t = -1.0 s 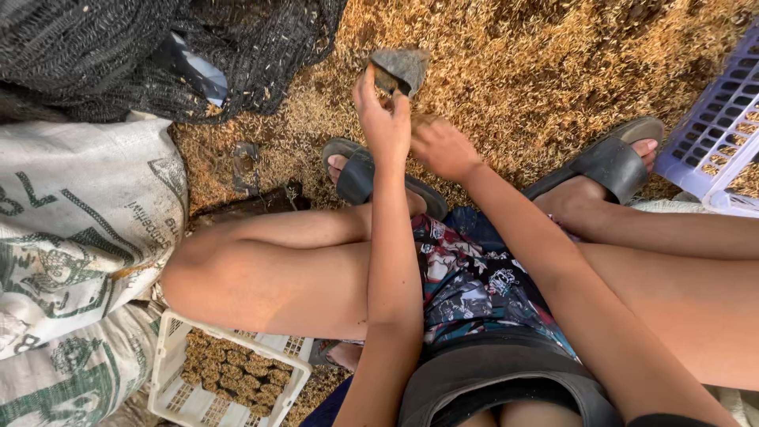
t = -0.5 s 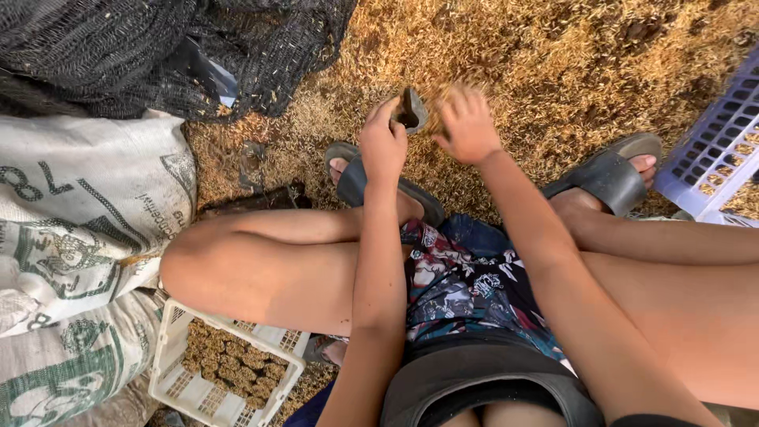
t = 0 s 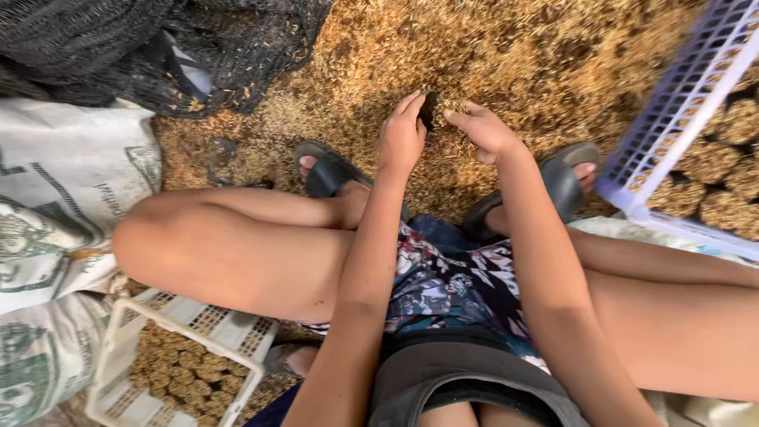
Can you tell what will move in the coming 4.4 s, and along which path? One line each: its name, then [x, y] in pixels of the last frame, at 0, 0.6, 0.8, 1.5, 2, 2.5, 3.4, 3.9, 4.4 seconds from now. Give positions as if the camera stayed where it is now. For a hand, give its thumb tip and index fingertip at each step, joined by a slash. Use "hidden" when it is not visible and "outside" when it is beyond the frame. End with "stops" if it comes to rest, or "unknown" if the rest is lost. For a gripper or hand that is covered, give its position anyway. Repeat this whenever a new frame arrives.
small black plastic seedling bag: [428, 110] [434, 122] [432, 117] [443, 118] [446, 113] [443, 108] [440, 103] hidden hidden
left hand: [419, 119]/[424, 90] [434, 134]/[428, 105] [429, 133]/[425, 100] [436, 112]/[423, 109] [430, 120]/[429, 117] [441, 105]/[423, 81] [444, 105]/[436, 112] [421, 45]/[396, 28] [224, 265]/[203, 263]
right hand: [452, 109]/[467, 105] [446, 125]/[439, 106] [453, 123]/[440, 115] [466, 151]/[465, 134] [444, 119]/[451, 97] [459, 120]/[452, 94] [444, 131]/[440, 105] [442, 153]/[440, 113] [444, 145]/[441, 111]

